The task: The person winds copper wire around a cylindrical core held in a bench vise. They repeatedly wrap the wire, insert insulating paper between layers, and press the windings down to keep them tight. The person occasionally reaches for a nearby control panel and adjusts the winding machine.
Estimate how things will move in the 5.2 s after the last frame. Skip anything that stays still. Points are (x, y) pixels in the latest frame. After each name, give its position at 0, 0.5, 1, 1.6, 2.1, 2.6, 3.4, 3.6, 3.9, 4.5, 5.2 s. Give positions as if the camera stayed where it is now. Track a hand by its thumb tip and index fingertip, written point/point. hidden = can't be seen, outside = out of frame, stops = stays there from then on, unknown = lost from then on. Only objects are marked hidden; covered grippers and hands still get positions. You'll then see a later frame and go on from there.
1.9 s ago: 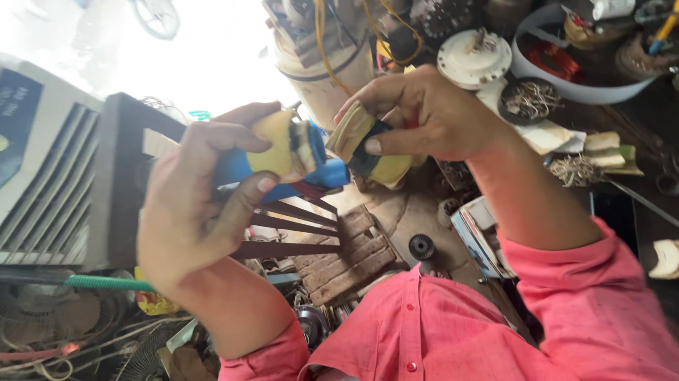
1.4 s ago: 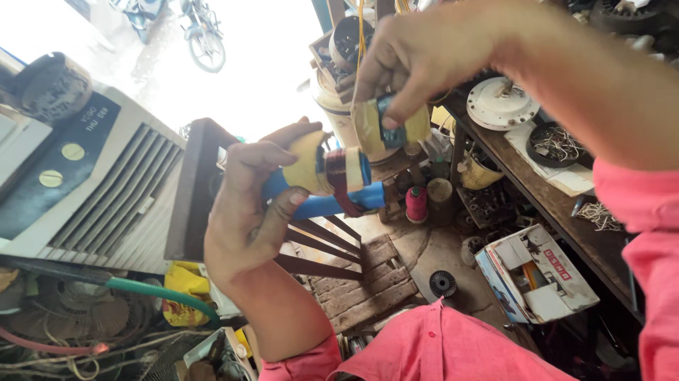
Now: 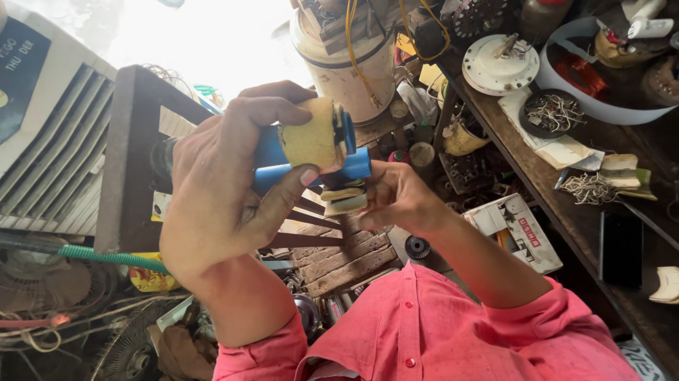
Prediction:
yellow curved spacer block: (312, 134) (306, 119) (304, 112) (333, 125) (293, 154) (313, 144) (326, 132) (333, 119) (328, 72) (335, 106) (365, 130)
yellow spacer block with dark tape: (345, 197) (343, 177) (341, 170) (328, 188) stops
thin copper wire: hidden hidden hidden (350, 116) (314, 146) (319, 154) (359, 126) (375, 111) (390, 61) (380, 99) (394, 117)
left hand: (314, 167)/(292, 110) (313, 148)/(283, 100) (310, 140)/(282, 95) (331, 154)/(312, 97) (305, 169)/(291, 120) (323, 161)/(307, 116) (336, 149)/(321, 102) (340, 142)/(323, 93) (336, 107)/(298, 42) (326, 138)/(312, 74) (348, 156)/(341, 104)
right hand: (363, 219)/(338, 176) (342, 184)/(330, 167) (341, 181)/(333, 178) (349, 54)/(359, 64) (385, 145)/(391, 132) (362, 201)/(344, 178) (386, 128)/(366, 118) (368, 99)/(355, 92) (381, 208)/(384, 199) (367, 226)/(376, 229) (411, 57)/(417, 64)

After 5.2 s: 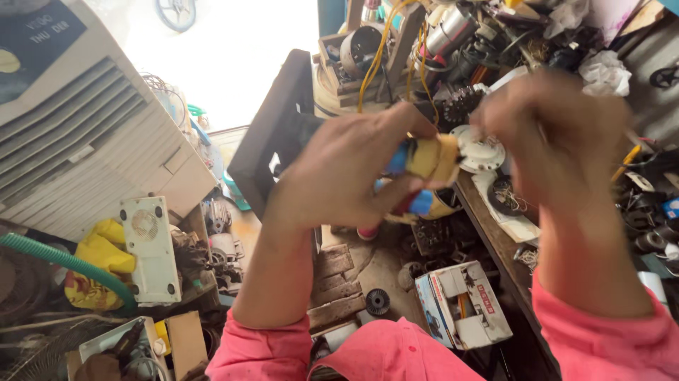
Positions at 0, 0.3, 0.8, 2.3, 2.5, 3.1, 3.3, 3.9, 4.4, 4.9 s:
yellow curved spacer block: (433, 159) (421, 150) (422, 164) hidden hidden (359, 164) (363, 166) (374, 101) (383, 102) (398, 118)
thin copper wire: (437, 159) (439, 150) (428, 167) hidden hidden hidden (365, 172) (373, 102) (378, 114) (407, 126)
cream air cooler knob: (6, 60) (6, 60) (6, 60) outside outside outside outside outside hidden hidden
left hand: (410, 179)/(421, 135) (403, 178)/(409, 127) (403, 190)/(399, 145) (6, 28)/outside (10, 34)/outside (279, 276)/(262, 250) (338, 202)/(333, 160) (368, 120)/(355, 76) (375, 128)/(370, 80) (387, 141)/(381, 98)
right hand: (463, 116)/(464, 123) (388, 224)/(386, 225) (446, 145)/(448, 147) unknown

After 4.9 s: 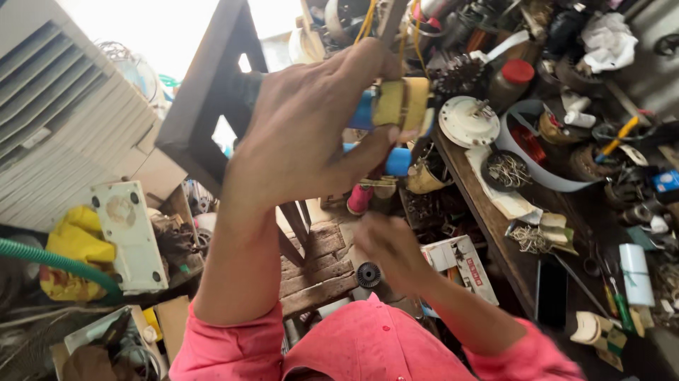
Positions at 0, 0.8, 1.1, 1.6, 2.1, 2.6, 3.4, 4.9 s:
yellow curved spacer block: (401, 105) (459, 158) (476, 174) (480, 181) (477, 195) (453, 175) (470, 182) (467, 189)
thin copper wire: (404, 106) (453, 148) (464, 165) (462, 169) (440, 181) (432, 162) (455, 172) (452, 169)
left hand: (387, 132)/(381, 81) (441, 184)/(445, 129) (446, 196)/(455, 150) (453, 203)/(460, 156) (455, 221)/(472, 162) (428, 205)/(440, 144) (438, 205)/(456, 148) (434, 217)/(454, 159)
right hand: (376, 242)/(380, 201) (399, 171)/(403, 151) (490, 150)/(501, 124) (449, 140)/(460, 119) (416, 188)/(428, 161) (384, 234)/(390, 219) (432, 155)/(436, 132) (385, 214)/(384, 209)

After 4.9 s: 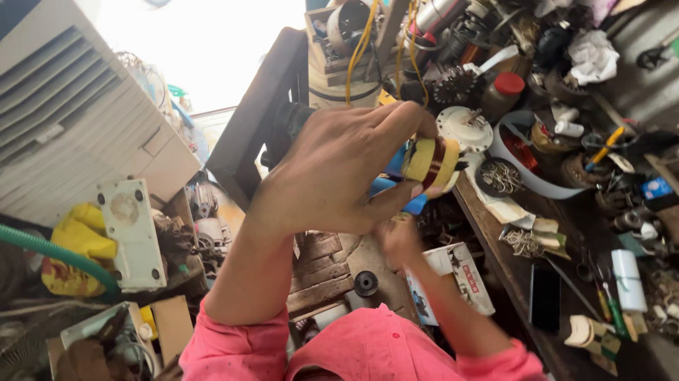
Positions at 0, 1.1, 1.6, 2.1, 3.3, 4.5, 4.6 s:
yellow curved spacer block: (433, 162) (431, 136) (435, 136) (440, 146) (429, 144) (422, 122) (428, 133)
thin copper wire: (436, 164) (434, 144) (436, 148) (434, 158) (428, 153) (426, 134) (430, 142)
left hand: (405, 190)/(420, 133) (407, 166)/(420, 111) (410, 168)/(423, 110) (412, 175)/(433, 116) (398, 176)/(419, 116) (395, 156)/(412, 95) (397, 162)/(417, 101)
right hand: (373, 206)/(372, 202) (423, 261)/(411, 258) (436, 232)/(447, 240) (464, 215)/(464, 217) (379, 191)/(382, 199) (403, 284)/(409, 280) (466, 204)/(467, 210)

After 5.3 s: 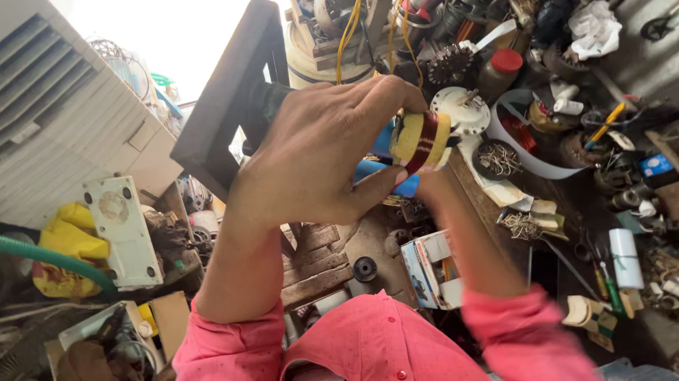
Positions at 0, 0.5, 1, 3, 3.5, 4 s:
yellow curved spacer block: (422, 140) (427, 158) (421, 187) hidden hidden hidden
thin copper wire: (425, 142) (432, 165) (423, 189) hidden hidden hidden
left hand: (391, 174)/(410, 109) (401, 189)/(417, 127) (390, 222)/(408, 149) outside outside outside
right hand: (391, 145)/(392, 149) (451, 161)/(458, 148) (432, 147)/(427, 142) unknown

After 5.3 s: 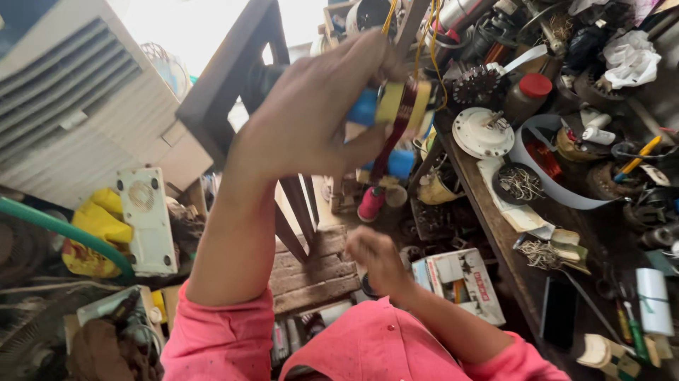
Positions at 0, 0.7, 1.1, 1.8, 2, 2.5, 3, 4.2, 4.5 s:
yellow curved spacer block: (404, 104) (411, 133) (400, 115) (413, 158) (414, 143) (417, 139) (433, 157) (417, 130) (424, 150)
thin copper wire: (404, 108) (414, 138) (408, 121) (423, 170) (424, 156) (419, 148) (434, 164) (430, 133) (428, 153)
left hand: (383, 130)/(392, 74) (388, 158)/(397, 98) (381, 144)/(384, 85) (380, 188)/(404, 126) (382, 174)/(406, 114) (388, 169)/(407, 105) (396, 182)/(422, 126) (392, 161)/(408, 97) (383, 179)/(410, 120)
right hand: (352, 241)/(355, 253) (443, 150)/(445, 153) (380, 273)/(387, 268) (411, 158)/(401, 152) (399, 302)/(388, 301) (438, 290)/(429, 285) (448, 214)/(450, 215) (362, 196)/(359, 212) (481, 108)/(472, 122)

